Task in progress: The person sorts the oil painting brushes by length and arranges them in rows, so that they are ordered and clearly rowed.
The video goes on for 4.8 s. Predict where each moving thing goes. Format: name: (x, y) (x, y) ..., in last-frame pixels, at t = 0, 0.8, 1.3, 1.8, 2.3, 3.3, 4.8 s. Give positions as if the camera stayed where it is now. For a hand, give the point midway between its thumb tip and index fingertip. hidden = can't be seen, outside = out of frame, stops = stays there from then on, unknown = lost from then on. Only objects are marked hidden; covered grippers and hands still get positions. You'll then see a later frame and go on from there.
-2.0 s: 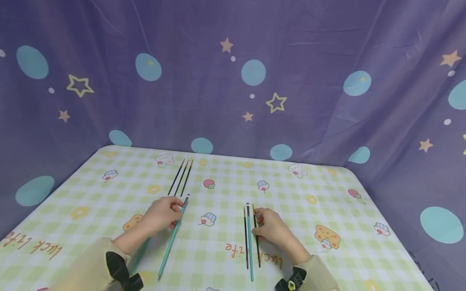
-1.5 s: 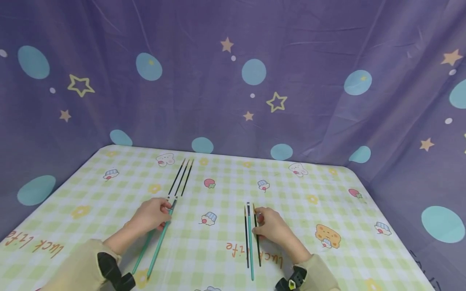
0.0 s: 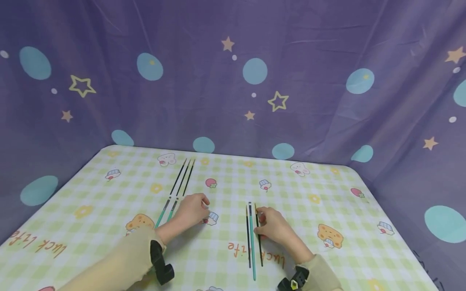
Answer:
short black paintbrush: (248, 237) (248, 237) (247, 237) (237, 229) (232, 227) (213, 197) (195, 179)
left hand: (204, 208) (241, 217) (241, 218) (235, 214) (232, 217) (212, 188) (190, 173)

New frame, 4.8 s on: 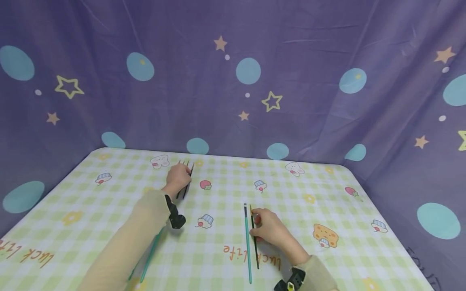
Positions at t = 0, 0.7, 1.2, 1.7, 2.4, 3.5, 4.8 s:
long teal paintbrush: (248, 242) (248, 242) (248, 242) (248, 242) (248, 242) (239, 240) (217, 240)
left hand: (183, 175) (193, 179) (213, 194) (232, 210) (241, 218) (240, 218) (221, 213)

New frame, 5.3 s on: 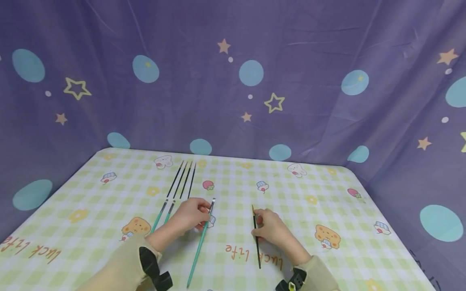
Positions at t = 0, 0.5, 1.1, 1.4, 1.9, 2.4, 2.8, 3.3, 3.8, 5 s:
long teal paintbrush: (201, 241) (184, 238) (170, 240) stops
short black paintbrush: (256, 237) (256, 237) (256, 237) (256, 237) (256, 237) (257, 236) (254, 227) (237, 211) (217, 197) (200, 182)
left hand: (206, 213) (186, 209) (172, 214) stops
right hand: (247, 221) (247, 222) (247, 221) (248, 221) (248, 222) (248, 222) (245, 212) (230, 200) (211, 188) (198, 174)

